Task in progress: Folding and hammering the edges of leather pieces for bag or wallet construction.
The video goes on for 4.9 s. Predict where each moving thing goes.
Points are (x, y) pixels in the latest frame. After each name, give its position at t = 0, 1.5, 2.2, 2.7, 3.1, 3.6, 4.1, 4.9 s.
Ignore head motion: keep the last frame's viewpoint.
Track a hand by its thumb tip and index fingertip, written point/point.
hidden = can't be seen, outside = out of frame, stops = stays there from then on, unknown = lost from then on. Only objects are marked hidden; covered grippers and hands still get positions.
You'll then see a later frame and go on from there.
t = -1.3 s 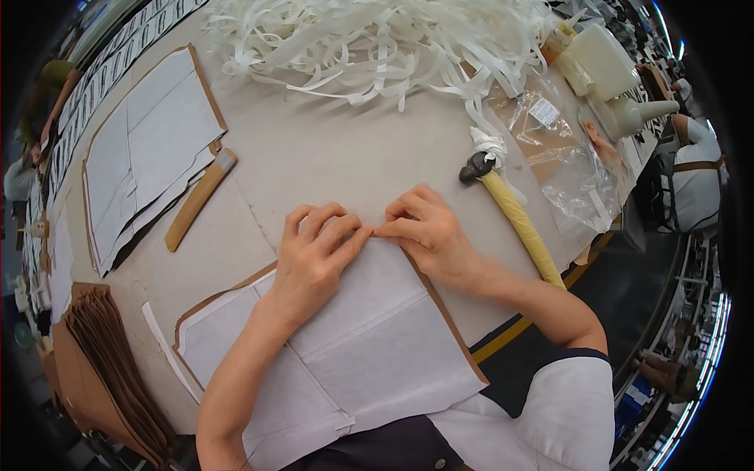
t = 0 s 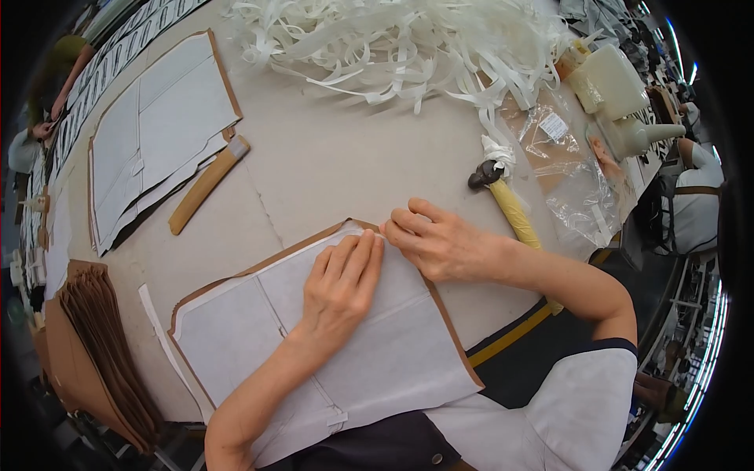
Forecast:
brown leather panel with white backing: (324, 338) (312, 338) (313, 336) (308, 337) (309, 339) (307, 348) stops
flat bamboo folding tool: (209, 184) (421, 173) (382, 151) (356, 147) (326, 154) (283, 177) (417, 158) (417, 158)
left hand: (367, 266)/(375, 241) (356, 279)/(366, 246) (359, 278)/(361, 242) (361, 279)/(363, 245) (361, 281)/(365, 248) (370, 274)/(368, 242) (367, 266)/(359, 241) (358, 269)/(357, 240)
right hand: (412, 248)/(401, 241) (417, 216)/(375, 217) (387, 211)/(364, 216) (373, 213)/(365, 213) (351, 224)/(348, 222) (285, 209)/(252, 209) (390, 229)/(360, 216) (403, 240)/(370, 221)

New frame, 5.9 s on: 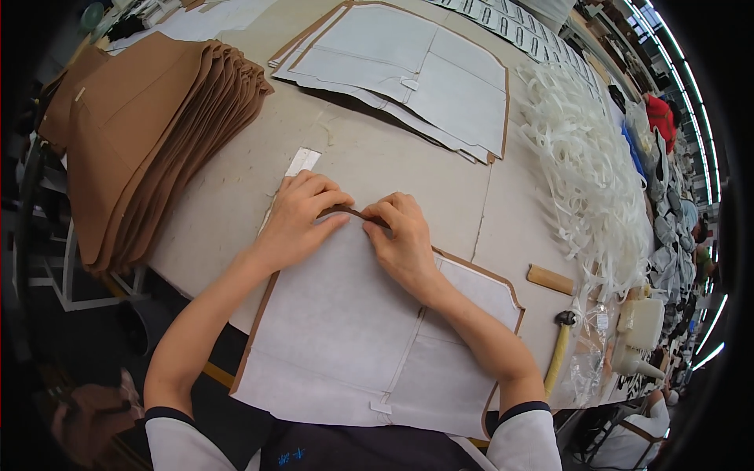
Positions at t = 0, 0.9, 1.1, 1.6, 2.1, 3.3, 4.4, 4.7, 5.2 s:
brown leather panel with white backing: (383, 326) (388, 332) (381, 329) (376, 330) (375, 328) (379, 331) (395, 336) (393, 332) (389, 322)
flat bamboo folding tool: (553, 280) (553, 280) (553, 280) (553, 280) (553, 280) (553, 280) (522, 291) (516, 261) (441, 206)
left hand: (339, 219)/(346, 203) (336, 226)/(355, 222) (335, 224)/(349, 219) (302, 256)/(312, 241) (305, 250)/(308, 232) (291, 254)/(312, 226) (333, 266)/(347, 243) (336, 266)/(351, 242) (337, 272)/(351, 244)
right hand: (365, 227)/(364, 218) (442, 284)/(436, 259) (441, 288)/(435, 264) (335, 223)/(334, 221) (332, 228)/(323, 227) (355, 242)/(331, 226) (521, 302)/(528, 282) (510, 276)/(511, 246) (431, 229)/(404, 218)

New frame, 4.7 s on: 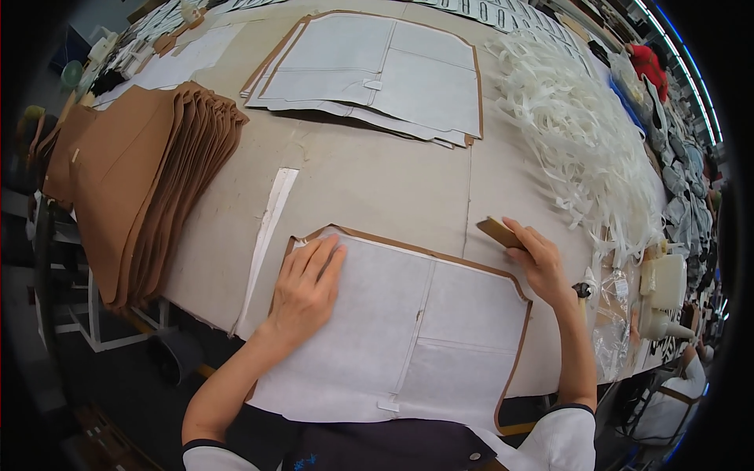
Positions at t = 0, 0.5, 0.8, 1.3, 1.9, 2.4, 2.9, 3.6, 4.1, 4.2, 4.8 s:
brown leather panel with white backing: (395, 330) (389, 320) (386, 314) (384, 310) (384, 306) (393, 313) (405, 335) (417, 341) stops
flat bamboo folding tool: (512, 240) (419, 198) (395, 187) (365, 174) (335, 170) (342, 178) (472, 194) stops
yellow-handled hammer: (583, 299) (583, 299) (583, 299) (583, 299) (583, 299) (583, 299) (583, 299) (559, 327) (562, 316) (551, 326) (549, 319)
left hand: (331, 274)/(340, 248) (333, 279)/(341, 251) (338, 281)/(343, 249) (339, 277)/(340, 245) (338, 279)/(337, 250) (337, 278)/(329, 249) (332, 272)/(333, 250) (475, 291)/(496, 275) (476, 291)/(496, 274) (476, 291)/(495, 275) (445, 289)/(463, 273)
right hand: (510, 256)/(505, 226) (418, 223)/(388, 217) (403, 215)/(370, 217) (377, 205)/(350, 214) (352, 204)/(337, 215) (341, 212)/(318, 211) (531, 253)/(535, 230) (530, 312)/(549, 283) (523, 305)/(545, 274) (514, 308)/(533, 277) (513, 309)/(530, 277)

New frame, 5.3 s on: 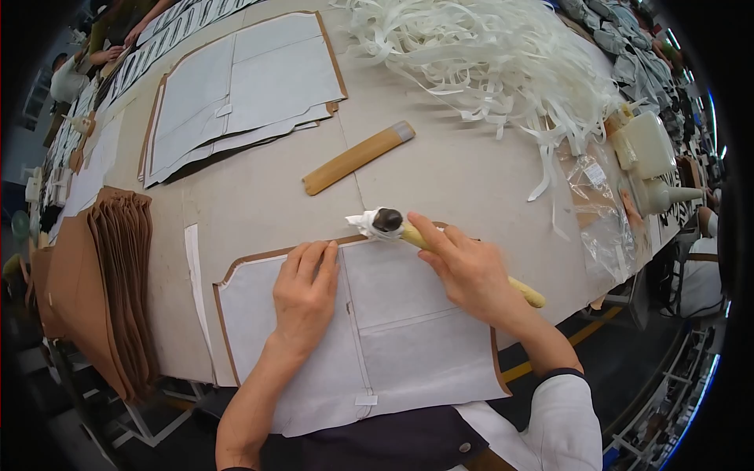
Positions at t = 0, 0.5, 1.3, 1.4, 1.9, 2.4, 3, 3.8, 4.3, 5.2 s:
brown leather panel with white backing: (357, 332) (356, 331) (354, 332) (354, 330) (344, 327) (346, 327) (350, 326) (350, 321) (219, 313) (84, 297)
yellow-handled hammer: (448, 250) (404, 246) (394, 251) (396, 250) (299, 245) (297, 246) (297, 255) (547, 240) stops
left hand: (331, 266)/(333, 243) (334, 267)/(335, 251) (331, 280)/(332, 263) (329, 283)/(329, 266) (269, 287)/(253, 270) (269, 291)/(254, 275) (271, 300)/(258, 285) (234, 299)/(223, 284) (105, 322)/(101, 310) (134, 406)/(122, 393)
right hand: (422, 257)/(412, 213) (381, 255)/(356, 214) (376, 260)/(347, 223) (378, 257)/(350, 219) (290, 260)/(255, 225) (277, 259)/(247, 230) (282, 266)/(250, 243) (473, 242)/(469, 212) (298, 170)/(281, 160) (126, 292)/(115, 293)

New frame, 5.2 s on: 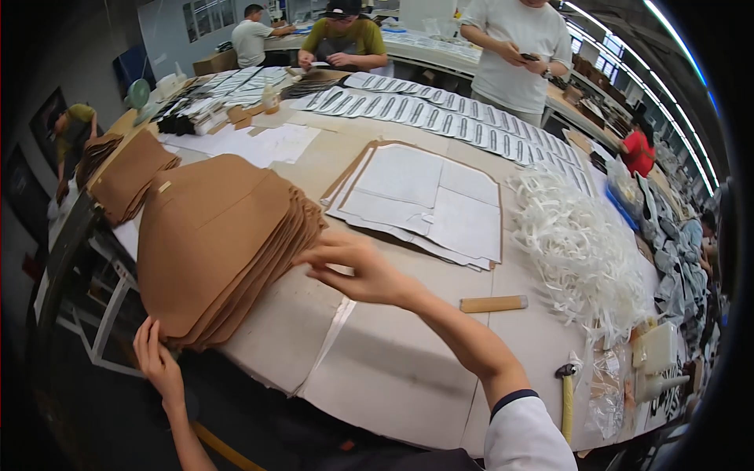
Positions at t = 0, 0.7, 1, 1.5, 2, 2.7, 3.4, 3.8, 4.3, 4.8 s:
flat bamboo folding tool: (494, 304) (494, 304) (494, 304) (494, 304) (494, 304) (489, 304) (506, 286) stops
brown leather panel with white backing: (430, 198) (435, 201) (439, 193) (496, 109) (431, 363) (440, 374) (436, 375) (437, 370) (438, 380) (436, 381)
left hand: (155, 339)/(157, 320) (414, 236)/(422, 228) (423, 214)/(426, 210) (507, 100)/(509, 89) (419, 445)/(422, 437) (430, 363)/(437, 357) (434, 305)/(433, 300) (435, 311)/(437, 305) (436, 324)/(440, 318) (428, 325)/(442, 320)

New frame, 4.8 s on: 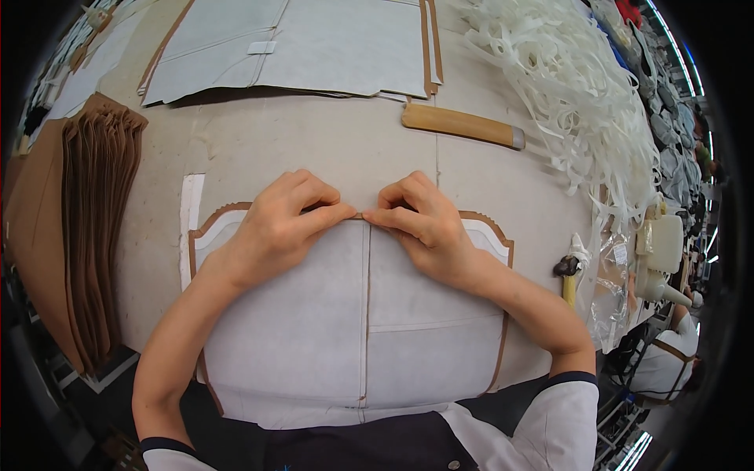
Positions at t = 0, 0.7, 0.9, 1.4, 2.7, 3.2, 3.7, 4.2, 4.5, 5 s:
brown leather panel with white backing: (360, 320) (359, 318) (362, 318) (361, 322) (375, 324) (382, 319) (390, 325) stops
left hand: (330, 220)/(348, 210) (319, 233)/(345, 217) (331, 238)/(352, 222) (343, 244)/(363, 218) (420, 248)/(445, 214) (444, 237)/(470, 212) (463, 230)/(479, 223) (457, 226)/(483, 228) stops
right hand: (384, 226)/(371, 218) (382, 244)/(369, 223) (378, 246)/(372, 231) (398, 224)/(381, 213) (469, 236)/(466, 219) (482, 240)/(486, 236) (486, 245)/(489, 237) (488, 248)/(489, 245) (485, 248)/(485, 242) (493, 266)/(492, 250)

